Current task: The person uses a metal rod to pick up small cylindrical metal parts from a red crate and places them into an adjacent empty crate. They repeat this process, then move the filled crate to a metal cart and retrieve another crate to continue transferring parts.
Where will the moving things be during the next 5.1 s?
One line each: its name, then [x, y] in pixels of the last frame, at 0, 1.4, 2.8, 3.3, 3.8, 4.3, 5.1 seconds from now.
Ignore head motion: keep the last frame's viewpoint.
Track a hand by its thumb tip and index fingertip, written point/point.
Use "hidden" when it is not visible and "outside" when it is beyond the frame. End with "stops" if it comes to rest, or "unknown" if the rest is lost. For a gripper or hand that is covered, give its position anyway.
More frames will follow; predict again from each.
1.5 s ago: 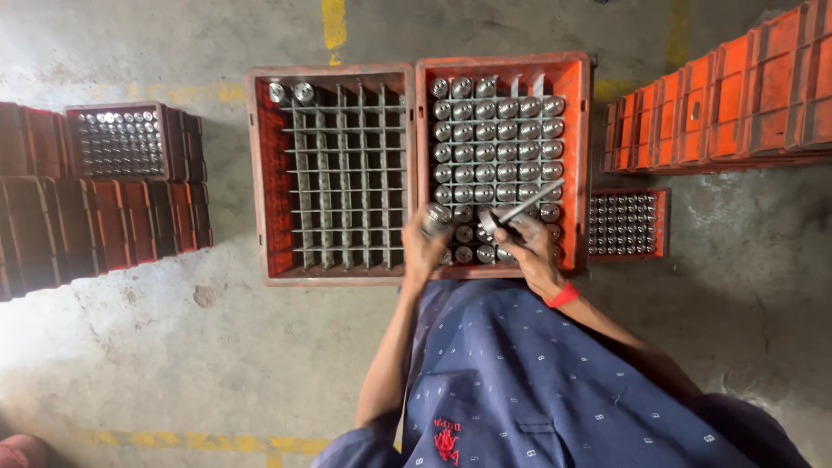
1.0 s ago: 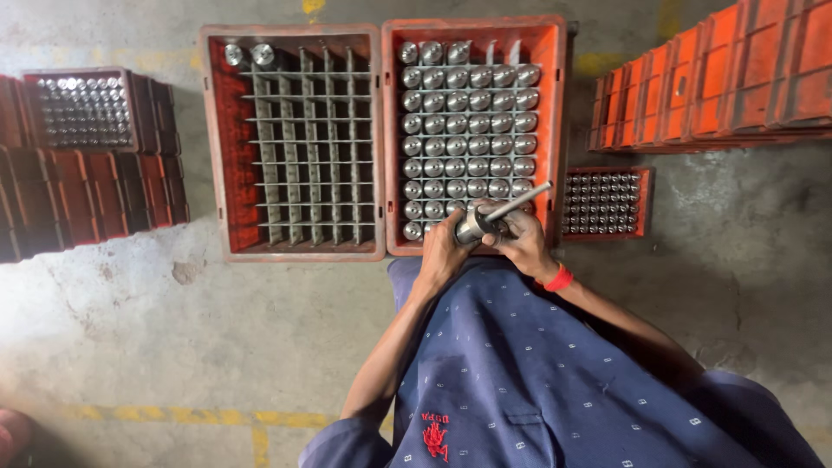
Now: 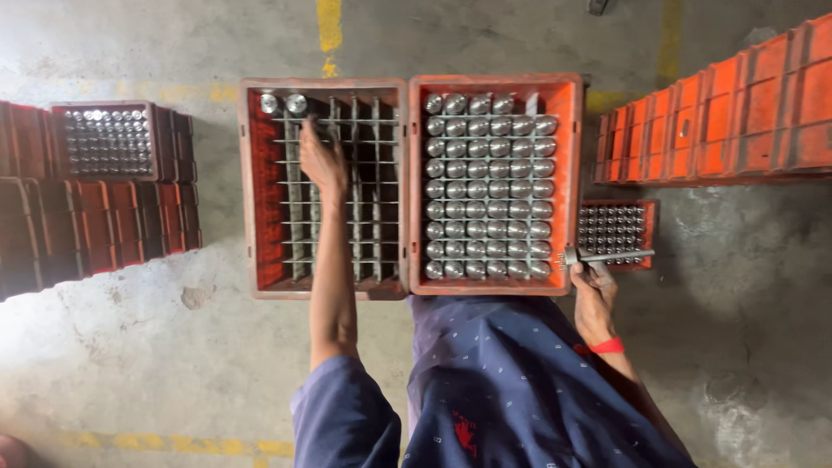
metal rod tool with round head: [601, 256] [544, 241] [544, 261] [502, 230] [536, 254] [645, 243] [516, 271]
shiny cylindrical metal part: [296, 104] [498, 269] [521, 106] stops
shiny cylindrical metal part: [269, 103] [269, 103] [269, 103] [405, 231] [497, 277] [542, 127] [548, 108]
left hand: [332, 117]/[310, 105] [517, 285]/[505, 262] [264, 104]/[231, 75] [417, 234]/[409, 227] [514, 295]/[504, 272] [544, 142]/[549, 99] [476, 235]/[503, 204]
right hand: [575, 266]/[577, 250] [527, 261]/[522, 242] [518, 268]/[520, 256] [477, 256]/[479, 234] [516, 285]/[511, 261] [621, 245]/[623, 236] [509, 276]/[514, 280]

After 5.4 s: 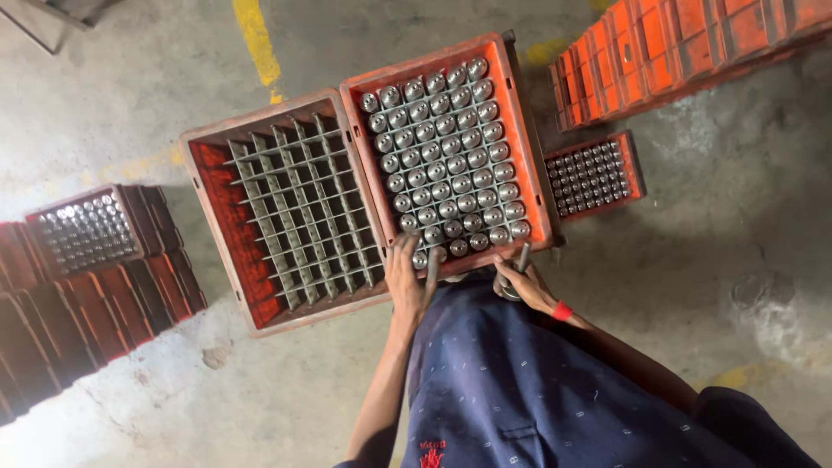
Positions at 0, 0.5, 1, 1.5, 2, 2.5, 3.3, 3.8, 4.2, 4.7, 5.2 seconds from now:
metal rod tool with round head: [517, 270] [488, 257] [644, 226] [657, 159] [650, 155] [704, 160] [756, 154] [680, 146] [677, 145] [686, 150] [745, 162]
red crate of metal parts: [445, 159] [447, 152] [521, 198] [530, 199] [529, 199] [581, 214] [670, 181] [616, 163] [614, 162] [615, 156] [595, 145]
left hand: [436, 247]/[415, 228] [439, 268]/[442, 254] [614, 300]/[587, 268] [477, 211]/[458, 219] [464, 216]/[454, 227] [523, 247]/[514, 244] [621, 184]/[604, 189] [581, 165]/[569, 169] [577, 162]/[567, 166] [588, 171]/[576, 173] [644, 224]/[630, 228]
right hand: [494, 255]/[500, 280] [452, 246]/[451, 247] [618, 241]/[611, 236] [642, 184]/[662, 180] [634, 182]/[640, 186] [689, 177]/[676, 170] [723, 163]/[727, 151] [655, 154]/[661, 153] [650, 149]/[658, 141] [668, 142]/[684, 145] [720, 171]/[727, 179]

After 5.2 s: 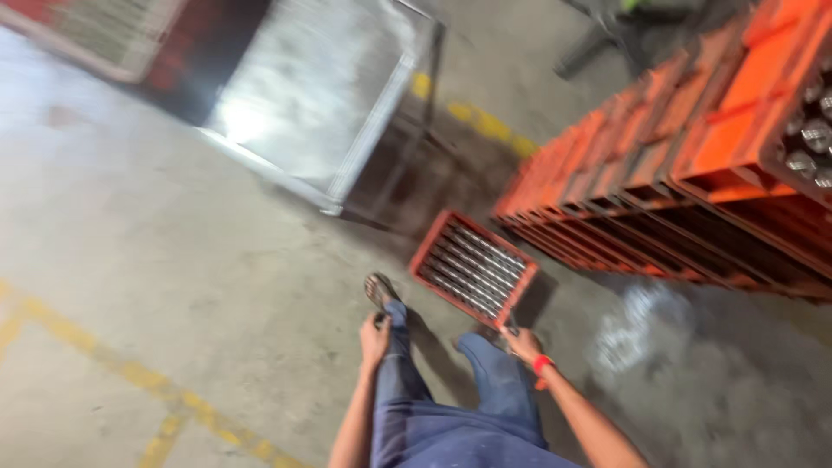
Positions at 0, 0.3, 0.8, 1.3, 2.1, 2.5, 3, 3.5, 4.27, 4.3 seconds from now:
metal rod tool with round head: [511, 328] [485, 309] [330, 250] [220, 67] outside outside outside outside outside outside
red crate with empty divider grid: [98, 32] [98, 32] [98, 32] [98, 32] [98, 32] [98, 32] outside outside outside outside
metal cart: [286, 91] [286, 91] [286, 91] [286, 91] [286, 91] [277, 53] [268, 53] [248, 36] outside outside
left hand: [394, 305]/[385, 301] [321, 360]/[323, 359] [227, 329]/[236, 328] [137, 182]/[148, 185] [3, 84]/[10, 85] outside outside outside outside outside
right hand: [485, 314]/[491, 333] [454, 295]/[475, 323] [294, 246]/[304, 266] [179, 37]/[190, 74] outside outside outside outside outside outside

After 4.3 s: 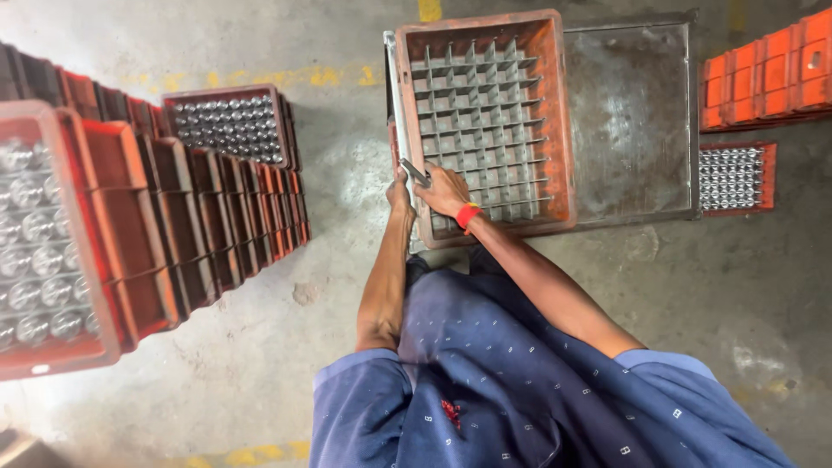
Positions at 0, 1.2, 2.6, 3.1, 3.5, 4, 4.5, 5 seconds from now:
metal rod tool with round head: [416, 174] [547, 177] [670, 134] [667, 137] [658, 139] [652, 143] [652, 141] [504, 158]
red crate with empty divider grid: [484, 126] [414, 138] stops
metal cart: [572, 126] [513, 139] [612, 123] [639, 128] [652, 143] [687, 156] outside outside
left hand: [402, 151]/[409, 156] [307, 265]/[308, 260] [464, 221]/[466, 213] [461, 220]/[465, 211] [454, 224]/[455, 207] [447, 215]/[442, 205] [456, 225]/[455, 223] [434, 265]/[423, 261]
right hand: [399, 180]/[407, 158] [549, 139]/[533, 149] [632, 129]/[637, 150] [631, 126]/[638, 144] [623, 127]/[626, 144] [621, 129]/[627, 135] [616, 119]/[608, 132] [482, 166]/[497, 165]

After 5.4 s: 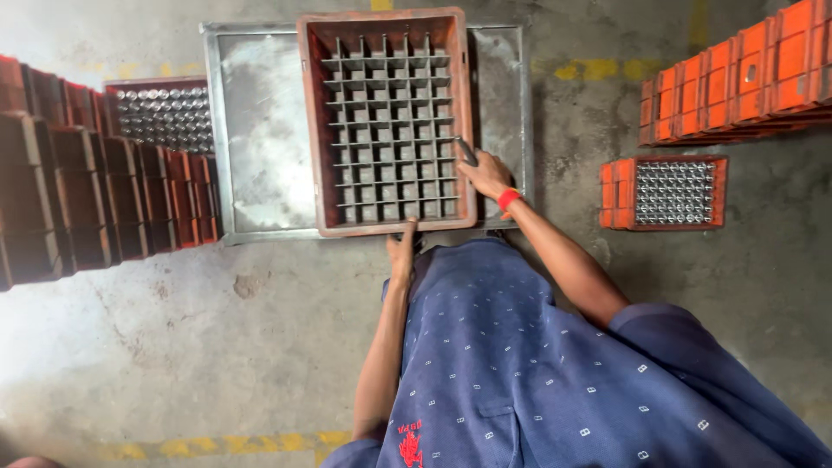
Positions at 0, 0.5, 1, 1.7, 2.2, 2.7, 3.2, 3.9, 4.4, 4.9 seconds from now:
metal rod tool with round head: [468, 155] [532, 150] [542, 141] [539, 143] [537, 155] [566, 150] [423, 221] [313, 182] [2, 171] [55, 170]
red crate with empty divider grid: [387, 124] [455, 119] [460, 115] [460, 115] [469, 124] [456, 111] stops
metal cart: [306, 133] [306, 133] [437, 101] [369, 129] [340, 124] stops
left hand: [414, 209]/[406, 211] [477, 207]/[452, 209] [436, 207]/[439, 200] [444, 200]/[430, 201] [404, 208]/[369, 219] [392, 228]/[361, 230] [389, 208]/[386, 199] [122, 271]/[112, 278] outside outside
right hand: [447, 155]/[460, 161] [512, 154]/[517, 151] [524, 128]/[527, 139] [519, 131]/[525, 139] [514, 153]/[525, 132] [553, 138]/[555, 132] [417, 229]/[415, 216] [281, 181]/[298, 208] outside/[11, 200] [19, 211]/[47, 205]

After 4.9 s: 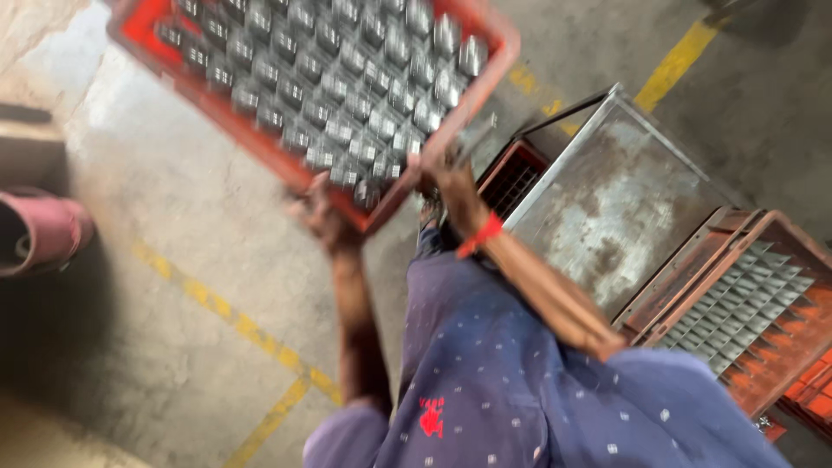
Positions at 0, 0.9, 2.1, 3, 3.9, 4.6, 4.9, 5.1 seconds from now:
metal rod tool with round head: [465, 149] [536, 335] [524, 320] [777, 376] [770, 399] [650, 392] [668, 384] [692, 382]
red crate with empty divider grid: [741, 315] [741, 315] [741, 315] [758, 340] [778, 374] stops
red crate of metal parts: [318, 88] [483, 256] [610, 240] [598, 227] [599, 249] stops
shiny cylindrical metal part: hidden hidden hidden [585, 326] [585, 326] [590, 333] [646, 328] [634, 351]
left hand: [320, 173]/[294, 165] [435, 191]/[426, 171] [697, 199]/[733, 147] [523, 238]/[496, 221] [578, 320]/[588, 309] [585, 330]/[599, 327] [656, 357]/[660, 334] [648, 363]/[643, 347]
right hand: [417, 159]/[425, 160] [512, 328]/[534, 311] [517, 310]/[504, 319] [744, 364]/[783, 339] [806, 402]/[786, 393] [665, 395]/[653, 380] [649, 387]/[653, 368] [668, 383]/[671, 362]

